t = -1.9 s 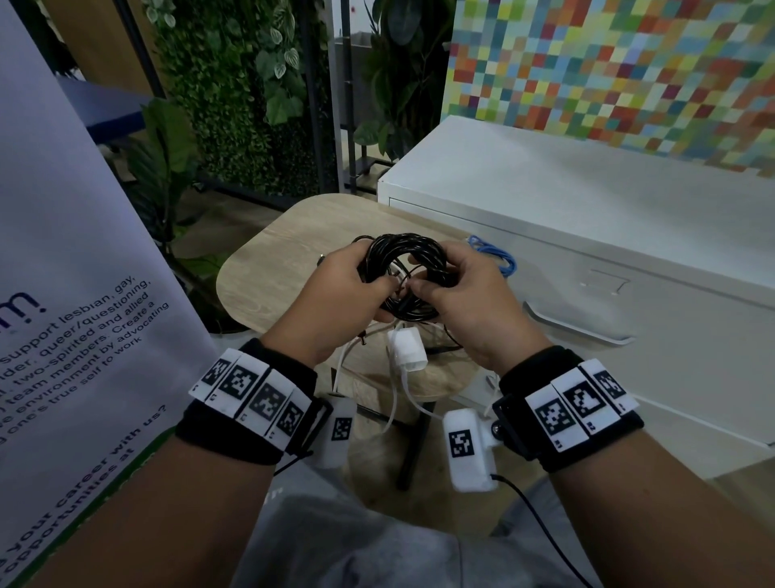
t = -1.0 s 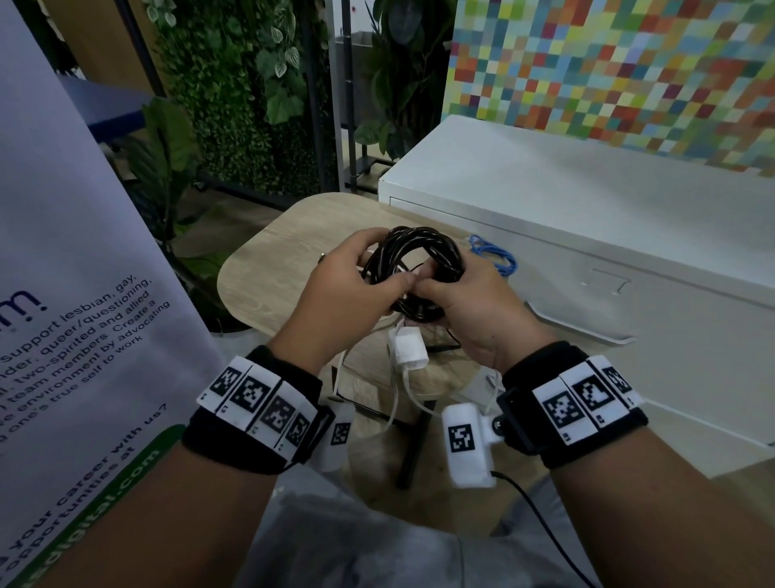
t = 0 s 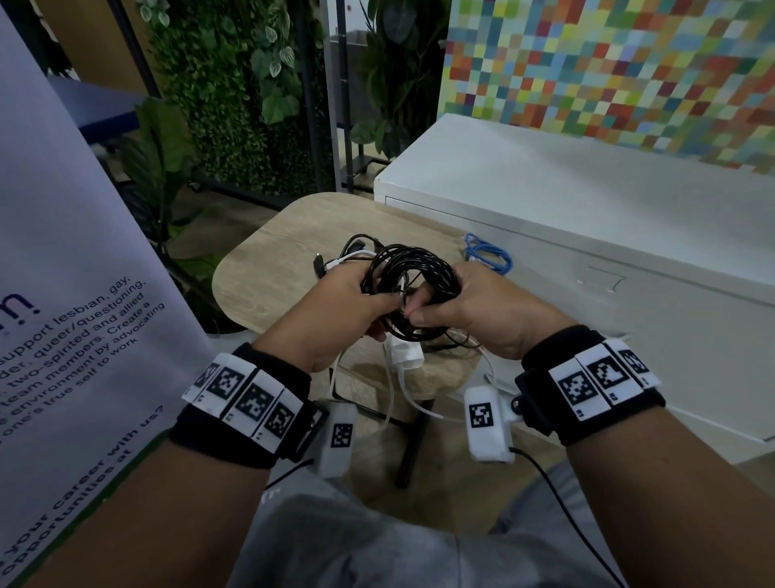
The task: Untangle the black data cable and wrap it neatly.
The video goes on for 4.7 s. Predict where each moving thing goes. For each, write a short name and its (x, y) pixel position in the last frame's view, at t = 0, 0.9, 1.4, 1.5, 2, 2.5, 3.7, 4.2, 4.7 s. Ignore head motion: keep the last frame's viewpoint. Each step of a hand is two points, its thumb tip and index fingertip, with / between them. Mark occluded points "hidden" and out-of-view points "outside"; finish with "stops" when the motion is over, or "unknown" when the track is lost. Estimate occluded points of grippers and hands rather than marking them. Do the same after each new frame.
coiled black data cable: (411, 289) (403, 277) (399, 274) (400, 275) (401, 272) (376, 269) (380, 244) (377, 250) (385, 243)
left hand: (396, 299)/(404, 289) (392, 276)/(390, 261) (391, 250)/(390, 277) (391, 248)/(392, 278) (394, 239)/(404, 274) (382, 244)/(389, 259) (392, 228)/(398, 243) (363, 213)/(374, 247) (369, 209)/(388, 242)
right hand: (415, 323)/(411, 314) (392, 313)/(401, 253) (409, 275)/(434, 229) (413, 274)/(441, 245) (428, 264)/(428, 257) (407, 273)/(404, 266) (404, 262)/(412, 273) (400, 280)/(407, 296) (411, 268)/(399, 250)

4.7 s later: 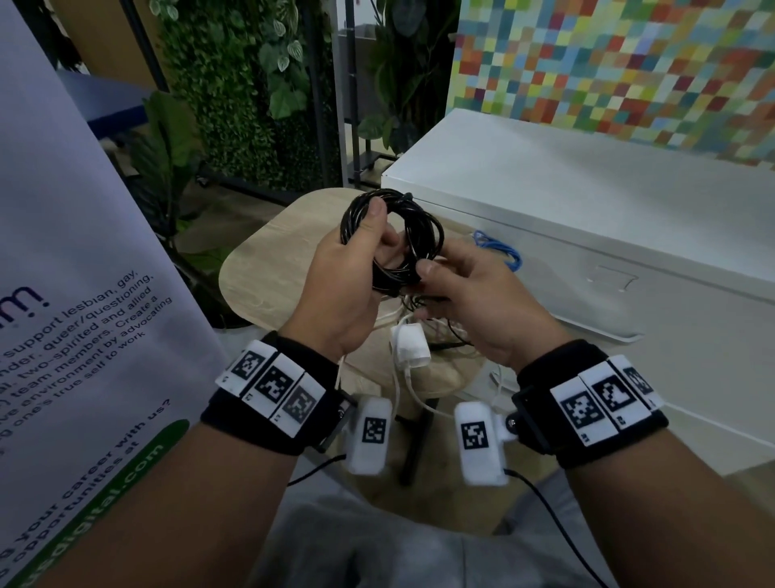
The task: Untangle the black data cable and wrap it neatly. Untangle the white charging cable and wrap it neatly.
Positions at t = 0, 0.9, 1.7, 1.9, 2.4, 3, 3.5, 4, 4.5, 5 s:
coiled black data cable: (392, 239) (401, 245) (419, 240) (418, 235) (433, 210) (419, 239) stops
left hand: (377, 205)/(396, 238) (382, 237)/(387, 223) (397, 233)/(403, 216) (399, 228)/(405, 211) (394, 208)/(391, 208) (407, 254)/(396, 250) (402, 253)/(396, 253) (398, 289)/(396, 291) (410, 333)/(408, 322) (374, 296)/(386, 294)
right hand: (419, 265)/(406, 246) (440, 234)/(427, 220) (442, 232)/(430, 219) (442, 235)/(432, 225) (451, 217)/(444, 211) (436, 234)/(442, 246) (448, 221)/(448, 232) (464, 269)/(474, 277) (413, 369)/(408, 324) (398, 375)/(395, 331)

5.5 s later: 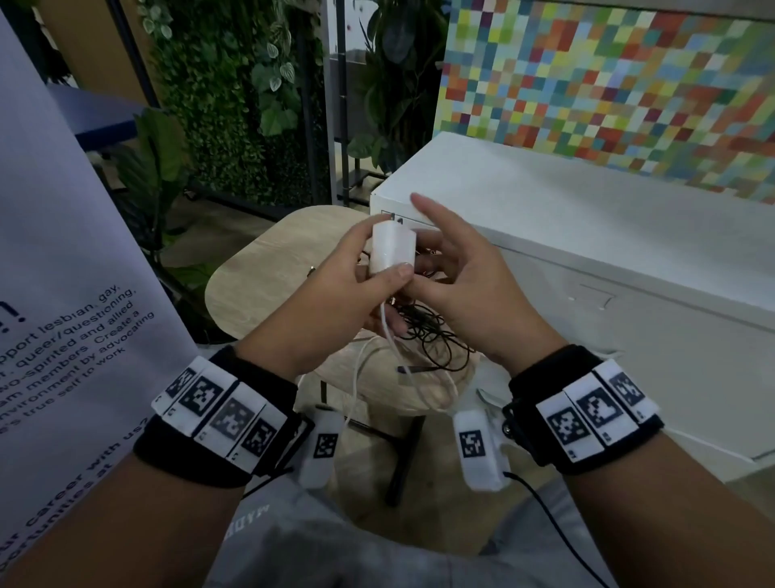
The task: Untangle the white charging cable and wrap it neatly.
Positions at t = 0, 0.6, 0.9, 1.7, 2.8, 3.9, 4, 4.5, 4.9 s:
white charging cable with adapter: (391, 269) (363, 298) (379, 307) (363, 266) (366, 263) (322, 149) (305, 147) (296, 130) (333, 206)
thin tangled black cable: (432, 336) (432, 336) (432, 336) (432, 336) (432, 336) (398, 325) (390, 321) (392, 320) (420, 300)
left hand: (406, 265)/(403, 222) (369, 254)/(345, 226) (393, 257)/(408, 277) (396, 255)/(410, 257) (329, 217)/(352, 235) (271, 75)/(304, 161) (229, 26)/(257, 118) (224, 66)/(252, 110) unknown
right hand: (399, 276)/(412, 205) (415, 273)/(396, 285) (407, 244)/(393, 255) (379, 263)/(367, 278) (392, 297)/(388, 303) (375, 285)/(371, 265) (375, 284)/(371, 272) (389, 286)/(380, 277) (367, 328)/(359, 327)

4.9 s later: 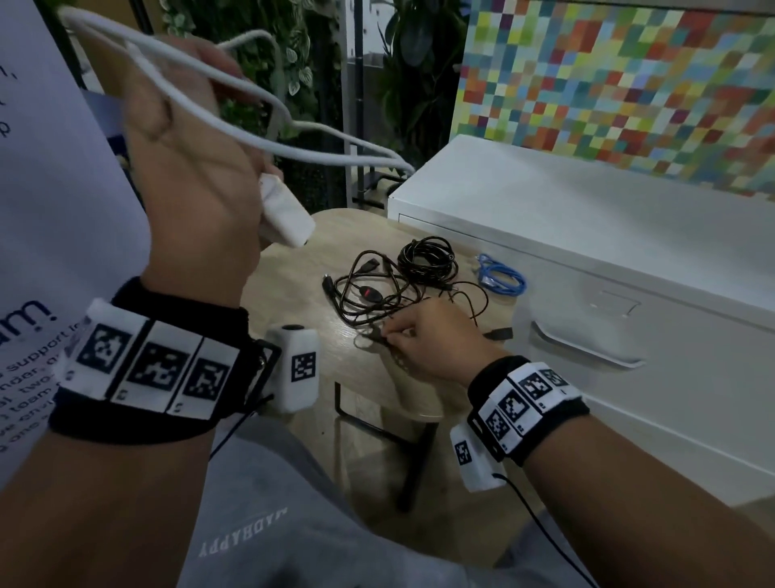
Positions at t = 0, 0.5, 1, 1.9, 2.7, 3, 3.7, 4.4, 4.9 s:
white charging cable with adapter: (357, 210) (385, 273) (376, 304) (320, 326) (312, 286) (313, 285) (362, 276) (337, 263) (349, 183)
right hand: (386, 333)/(377, 331) (440, 215)/(412, 218) (420, 293)/(402, 279) (370, 318)/(371, 328) (414, 268)/(401, 256) (401, 284)/(382, 270) (360, 330)/(348, 309) (444, 240)/(436, 266) (479, 105)/(442, 132)

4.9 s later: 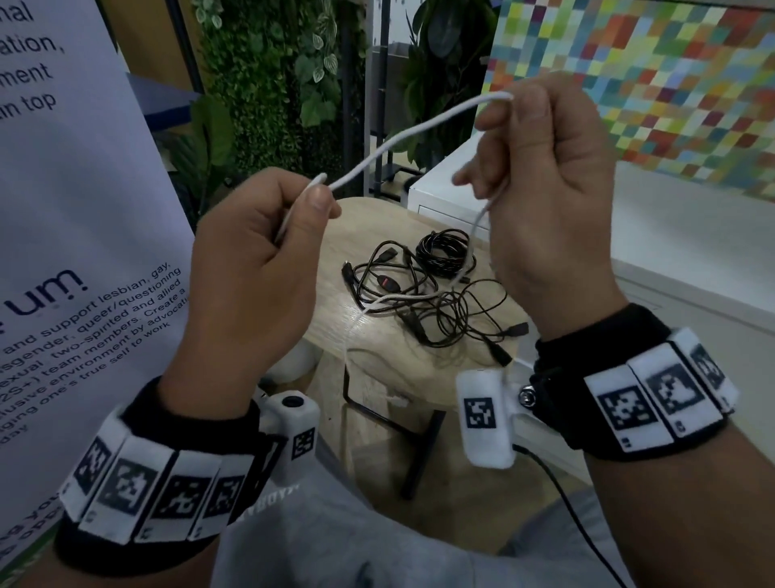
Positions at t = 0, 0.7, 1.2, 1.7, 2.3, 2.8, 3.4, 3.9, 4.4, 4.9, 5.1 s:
white charging cable with adapter: (385, 164) (360, 298) (413, 307) (422, 346) (398, 322) (433, 314) (414, 336) (359, 274) (382, 317) (413, 315) (411, 317)
thin tangled black cable: (460, 316) (460, 316) (460, 316) (460, 316) (460, 316) (460, 316) (469, 350) stops
left hand: (313, 187)/(334, 217) (312, 219)/(332, 230) (420, 311)/(408, 330) (415, 309)/(408, 368) (388, 265)/(408, 289) (437, 314)/(426, 340) (422, 335)/(402, 360) (350, 262)/(356, 292) (375, 281)/(389, 319) (397, 261)/(400, 299) (398, 262)/(407, 303)
right hand: (521, 91)/(483, 116) (423, 325)/(397, 313) (400, 367)/(398, 372) (454, 335)/(453, 329) (413, 352)/(407, 350) (427, 367)/(427, 367) (445, 343)/(463, 361) (461, 283)/(467, 294) (476, 264)/(469, 274) (449, 258)/(432, 272) (444, 267)/(424, 283)

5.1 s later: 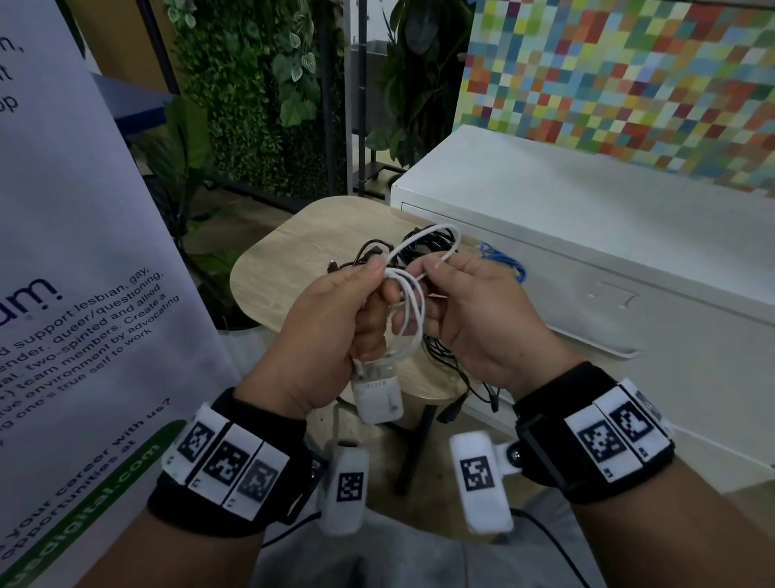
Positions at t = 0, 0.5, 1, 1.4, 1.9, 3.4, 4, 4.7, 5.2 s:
white charging cable with adapter: (395, 313) (398, 307) (400, 304) (394, 305) (363, 288) (393, 288) (366, 281) (391, 270) (404, 282)
left hand: (380, 259)/(390, 299) (389, 272)/(404, 308) (386, 275)/(398, 309) (378, 271)/(394, 301) (331, 254)/(356, 267) (356, 249)/(378, 273) (304, 220)/(328, 251) (339, 233)/(363, 255) (367, 238)/(390, 266)
right hand: (426, 262)/(406, 279) (378, 335)/(380, 295) (390, 334)/(388, 258) (390, 314)/(394, 265) (434, 300)/(429, 298) (408, 306)/(410, 277) (406, 323)/(407, 336) (415, 288)/(406, 277) (410, 306)/(406, 306)

